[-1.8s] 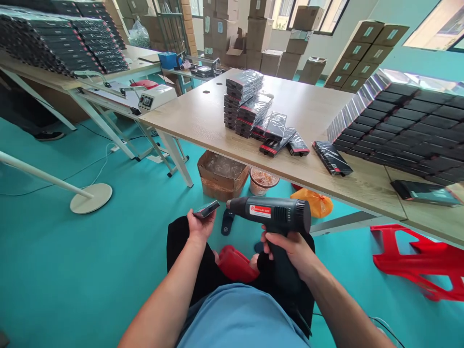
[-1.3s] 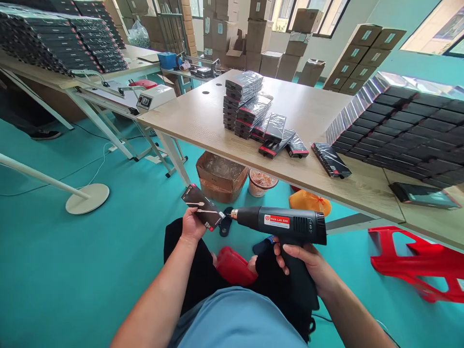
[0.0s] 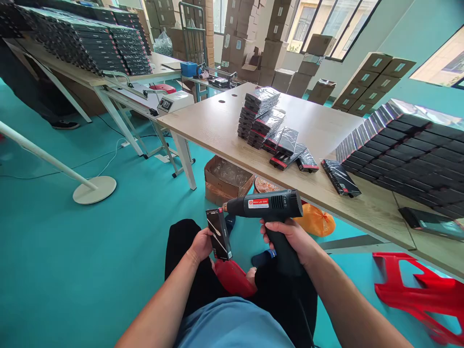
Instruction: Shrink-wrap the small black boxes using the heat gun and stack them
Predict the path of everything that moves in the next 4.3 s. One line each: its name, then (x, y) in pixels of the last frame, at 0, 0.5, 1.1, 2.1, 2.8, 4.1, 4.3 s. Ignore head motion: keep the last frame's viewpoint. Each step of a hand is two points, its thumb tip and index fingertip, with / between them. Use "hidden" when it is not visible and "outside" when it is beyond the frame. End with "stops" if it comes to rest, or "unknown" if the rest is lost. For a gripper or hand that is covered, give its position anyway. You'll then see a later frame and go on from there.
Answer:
black heat gun: (274, 209) (267, 193) (258, 207) (287, 232) (259, 230) (271, 227) (269, 233)
left hand: (215, 234)/(217, 231) (215, 235)/(215, 232) (212, 232)/(215, 228) (214, 220)/(229, 222) (214, 223)/(224, 226) (212, 220)/(223, 219) (211, 218)/(224, 217)
right hand: (264, 223)/(261, 223) (258, 209)/(259, 210) (256, 229)/(258, 229) (281, 241)/(276, 239) (257, 250)/(257, 251) (266, 250)/(267, 250) (266, 259)/(268, 257)

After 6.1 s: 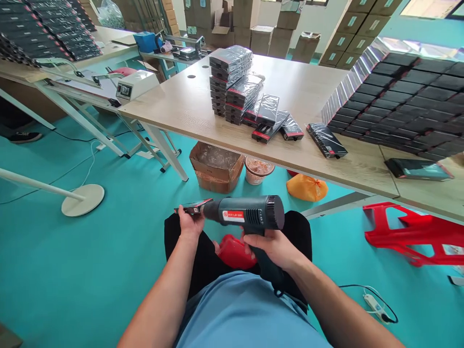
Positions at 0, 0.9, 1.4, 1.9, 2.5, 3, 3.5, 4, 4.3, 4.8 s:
black heat gun: (252, 215) (283, 212) (272, 223) (275, 196) (258, 230) (288, 204) (267, 209) (257, 205) (263, 202) (272, 199)
small black box with red trim: (193, 208) (198, 208) (199, 208) (213, 222) (208, 217) (213, 206) (206, 210) (207, 210) (206, 210) (212, 207)
left hand: (183, 205)/(196, 198) (191, 208)/(194, 200) (195, 210)/(195, 206) (208, 217)/(210, 214) (203, 214)/(206, 209) (206, 215)/(205, 205) (208, 218)/(209, 207) (208, 216)/(212, 206) (206, 216)/(210, 206) (202, 214)/(206, 205)
right hand: (248, 233)/(247, 234) (277, 230)/(269, 229) (268, 243)/(267, 248) (266, 215)/(261, 214) (261, 254)/(265, 255) (283, 220)/(276, 221) (265, 228)/(262, 229) (252, 226)/(253, 226) (256, 222)/(256, 222) (261, 219)/(262, 218)

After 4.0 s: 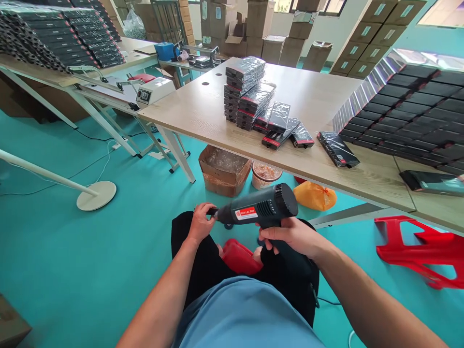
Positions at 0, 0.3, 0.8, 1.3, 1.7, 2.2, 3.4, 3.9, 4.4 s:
black heat gun: (264, 209) (270, 206) (278, 203) (292, 204) (268, 205) (258, 206) (278, 197) (253, 230) (275, 209)
small black box with red trim: (212, 212) (211, 211) (217, 208) (216, 208) (211, 209) (207, 208) (207, 209) (205, 213) (211, 224)
left hand: (213, 218)/(217, 208) (211, 217)/(215, 207) (207, 215)/(212, 206) (209, 214)/(212, 206) (208, 214)/(213, 206) (206, 213)/(209, 205) (203, 212)/(205, 205) (199, 207)/(206, 204) (206, 208)/(220, 209)
right hand: (258, 230)/(259, 229) (262, 226)/(262, 226) (267, 223)/(268, 222) (287, 219)/(281, 220) (261, 226)/(260, 227) (255, 225)/(256, 225) (263, 215)/(263, 215) (252, 256)/(255, 259) (269, 220)/(266, 221)

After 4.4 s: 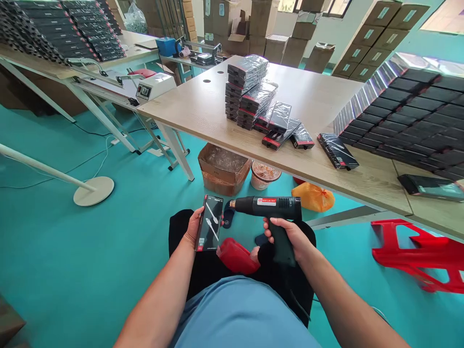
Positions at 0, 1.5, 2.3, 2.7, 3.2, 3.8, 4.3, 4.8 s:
black heat gun: (274, 210) (246, 216) (261, 196) (260, 223) (257, 226) (274, 217) (278, 211) (280, 212)
small black box with red trim: (210, 223) (209, 226) (212, 223) (209, 220) (198, 211) (203, 208) stops
left hand: (205, 207)/(219, 208) (206, 205)/(218, 207) (205, 207)/(217, 208) (200, 204)/(215, 203) (184, 203)/(195, 200) (186, 204)/(198, 199) (190, 202)/(199, 197) (195, 203)/(200, 198)
right hand: (268, 220)/(265, 222) (245, 242)/(249, 242) (254, 217)/(254, 214) (258, 247)/(259, 250) (252, 248)/(251, 253) (262, 235)/(260, 234) (272, 226)/(266, 225) (274, 230)/(267, 228)

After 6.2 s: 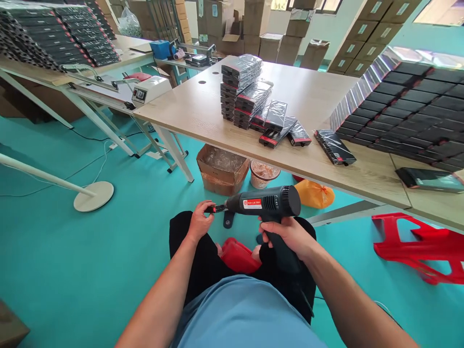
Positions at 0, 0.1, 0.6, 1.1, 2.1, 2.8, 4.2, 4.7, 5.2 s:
black heat gun: (269, 205) (261, 210) (274, 205) (274, 202) (267, 234) (274, 235) (267, 193) (260, 192) (239, 208)
small black box with red trim: (214, 209) (208, 209) (215, 206) (213, 206) (205, 215) (202, 215) (209, 223) (212, 223) (211, 232)
left hand: (212, 216)/(213, 205) (213, 215)/(212, 206) (209, 213)/(208, 204) (208, 211)/(207, 203) (195, 207)/(201, 201) (190, 208)/(197, 203) (202, 205)/(217, 206) stops
right hand: (256, 225)/(255, 225) (255, 230)/(254, 231) (263, 222)/(262, 222) (264, 218)/(262, 218) (262, 260)/(265, 261) (270, 258)/(266, 258) (261, 205)/(257, 207) (249, 210)/(248, 209) (242, 229)/(243, 226)

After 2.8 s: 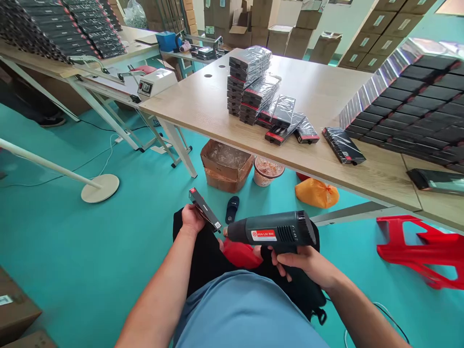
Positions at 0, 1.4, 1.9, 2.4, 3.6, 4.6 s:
black heat gun: (278, 233) (273, 191) (266, 189) (245, 204) (254, 225) (280, 215)
small black box with red trim: (205, 210) (212, 219) (215, 219) (214, 227) (203, 206) (205, 205)
left hand: (194, 203)/(201, 198) (206, 201)/(221, 202) (210, 200)/(223, 202) (209, 200)/(221, 202) (191, 200)/(204, 195) (198, 201)/(204, 194)
right hand: (273, 255)/(269, 256) (266, 203)/(262, 204) (253, 207)/(253, 206) (247, 225)/(248, 222) (251, 245)/(254, 253) (275, 233)/(267, 232)

